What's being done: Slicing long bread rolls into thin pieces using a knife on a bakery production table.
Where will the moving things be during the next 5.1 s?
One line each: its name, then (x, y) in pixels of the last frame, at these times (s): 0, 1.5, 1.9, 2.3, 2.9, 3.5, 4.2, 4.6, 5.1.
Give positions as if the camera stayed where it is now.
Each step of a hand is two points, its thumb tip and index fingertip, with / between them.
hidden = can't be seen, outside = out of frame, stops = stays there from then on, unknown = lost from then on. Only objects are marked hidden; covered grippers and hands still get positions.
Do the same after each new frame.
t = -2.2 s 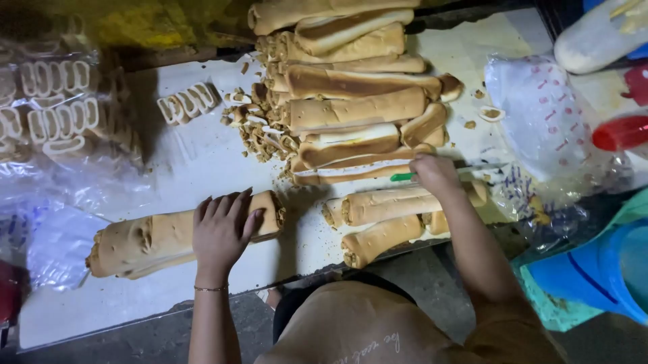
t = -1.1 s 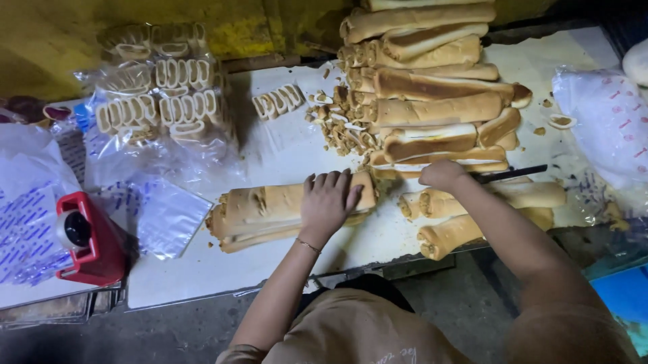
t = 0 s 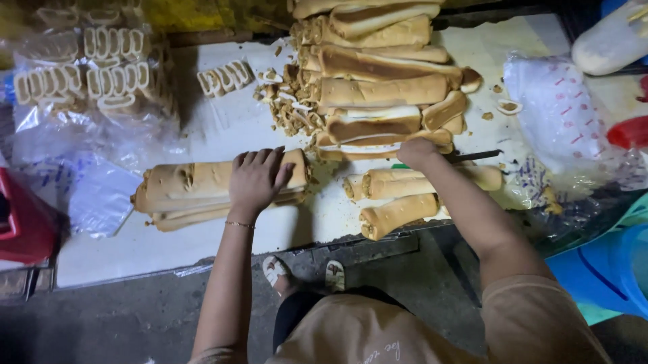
green-handled knife: (449, 160) (385, 146) (345, 174) (316, 177) (317, 176) (326, 185) (326, 190) (337, 211) (340, 198)
stack of long bread rolls: (221, 188) (230, 191) (230, 188) (240, 187) (242, 185) (240, 186) (244, 190) (246, 199) (239, 198)
left hand: (289, 165)/(282, 150) (289, 167)/(282, 151) (288, 171)/(282, 153) (198, 216)/(201, 168) (190, 213)/(207, 165) (162, 197)/(154, 158) (137, 179)/(132, 162) (220, 184)/(215, 168) (221, 181)/(215, 168)
right hand: (407, 155)/(406, 159) (332, 162)/(330, 147) (286, 170)/(284, 155) (283, 181)/(295, 158) (283, 180)/(300, 158) (290, 176)/(304, 163) (297, 168)/(309, 178) (323, 178)/(320, 173) (317, 162)/(320, 162)

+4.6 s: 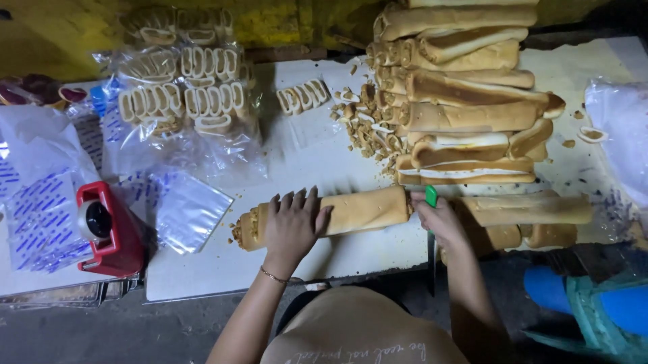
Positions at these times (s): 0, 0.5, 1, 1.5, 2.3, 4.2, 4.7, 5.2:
green-handled knife: (431, 238) (439, 226) (526, 215) (467, 168) (489, 123) hidden hidden (488, 165)
stack of long bread rolls: (322, 216) (321, 215) (318, 216) (319, 215) (326, 216) (334, 201) stops
small clear bag of bread slices: (303, 98) (303, 98) (303, 98) (303, 98) (303, 98) (299, 82) (266, 56) (272, 51)
left hand: (328, 209)/(314, 191) (327, 206)/(314, 190) (396, 192)/(383, 179) (395, 192)/(382, 182) (394, 188)/(378, 173) (310, 111)/(316, 85) (280, 72)/(277, 58) (342, 120)/(343, 100)
right hand: (417, 204)/(411, 197) (416, 188)/(414, 187) (601, 204)/(585, 203) (484, 217)/(491, 207) (506, 161)/(514, 146) unknown

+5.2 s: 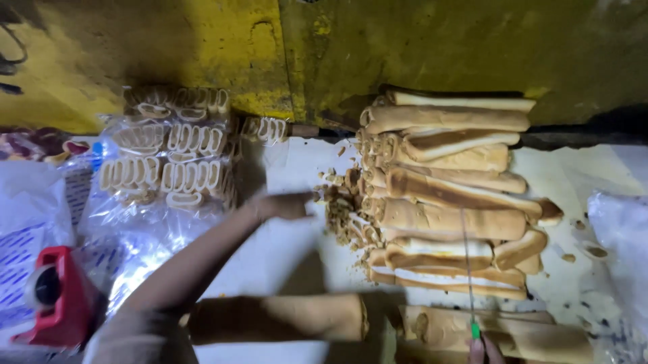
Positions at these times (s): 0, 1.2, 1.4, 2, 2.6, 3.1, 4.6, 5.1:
green-handled knife: (471, 286) (381, 309) (374, 319) (419, 339) (371, 357) (361, 334) (356, 331) (357, 330)
stack of long bread rolls: (276, 318) (270, 322) (268, 321) stops
left hand: (316, 215)/(323, 191) (356, 304)/(349, 304) (328, 308)/(329, 283) (302, 303)/(298, 284) (356, 292)/(346, 290) (351, 291)/(344, 276) (352, 293)/(342, 302) (352, 291)/(343, 298)
right hand: (479, 341)/(470, 326) outside/(397, 345) outside/(386, 346) outside outside outside outside/(361, 350) outside/(360, 355)

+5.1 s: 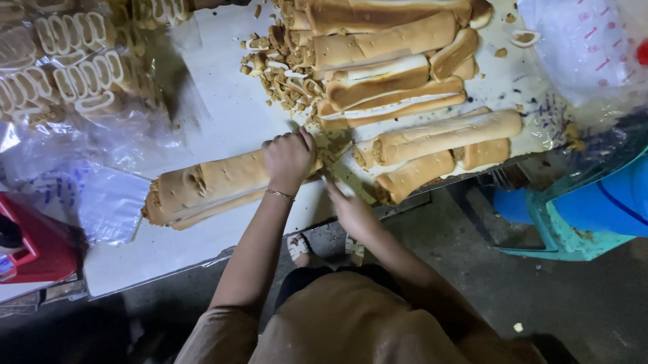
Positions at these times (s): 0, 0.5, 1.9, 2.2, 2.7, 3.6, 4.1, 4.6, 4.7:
green-handled knife: (320, 168) (323, 176) (323, 172) (318, 179) (313, 179) (303, 174) (315, 199) (323, 199) (313, 182)
left hand: (304, 133)/(301, 147) (305, 132)/(300, 147) (296, 138)/(292, 149) (297, 135)/(293, 155) (297, 138)/(296, 150) (319, 147)/(291, 153) (318, 150)/(291, 154) (315, 145)/(292, 153) (314, 144)/(291, 154)
right hand: (341, 209)/(329, 186) (343, 223)/(332, 199) (349, 239)/(344, 203) (339, 243)/(337, 204) (329, 217)/(318, 194) (318, 192)/(316, 195) (335, 228)/(330, 221) (341, 230)/(334, 218) (327, 213)/(318, 199)

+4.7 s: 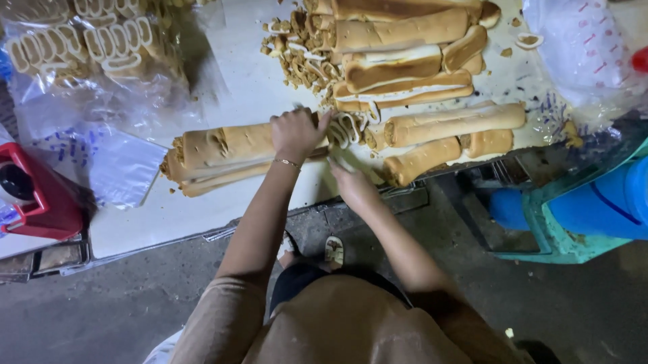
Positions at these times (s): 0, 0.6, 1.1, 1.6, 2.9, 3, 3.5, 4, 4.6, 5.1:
green-handled knife: (328, 152) (330, 159) (330, 172) (339, 159) (329, 156) (320, 149) (319, 145) (320, 158) (323, 159) (325, 169)
left hand: (331, 115)/(306, 127) (327, 108)/(307, 125) (316, 108)/(307, 121) (307, 111)/(300, 126) (324, 116)/(300, 130) (323, 116)/(300, 131) (321, 113)/(295, 121) (295, 151)/(305, 105) (308, 149)/(302, 115) (312, 156)/(302, 119)
right hand: (339, 182)/(331, 170) (342, 198)/(336, 179) (348, 212)/(335, 189) (360, 221)/(353, 194) (348, 178)/(343, 178) (331, 169)/(324, 161) (328, 170)/(321, 159) (332, 189)/(325, 169) (334, 188)/(326, 168) (337, 202)/(329, 180)

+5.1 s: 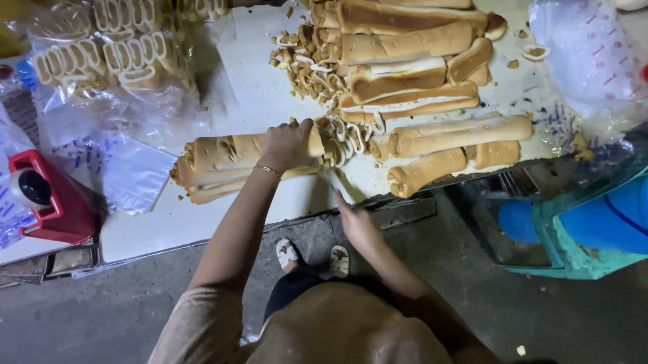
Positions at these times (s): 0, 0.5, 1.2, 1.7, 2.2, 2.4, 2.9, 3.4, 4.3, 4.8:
green-handled knife: (330, 179) (326, 179) (336, 167) (308, 141) (313, 151) (314, 155) (322, 170) (321, 170) (320, 172) (313, 160)
left hand: (317, 166)/(308, 129) (322, 166)/(309, 128) (302, 152)/(293, 128) (305, 155)/(293, 132) (303, 154)/(294, 134) (299, 147)/(294, 135) (292, 145)/(294, 138) (297, 148)/(294, 138) (299, 152)/(295, 135) (313, 166)/(294, 135)
right hand: (341, 211)/(334, 190) (337, 212)/(328, 189) (354, 228)/(349, 201) (326, 188)/(318, 164) (330, 203)/(328, 178) (334, 209)/(331, 182) (336, 208)/(334, 185) (338, 204)/(332, 187) (331, 198)/(324, 180) (326, 193)/(318, 171)

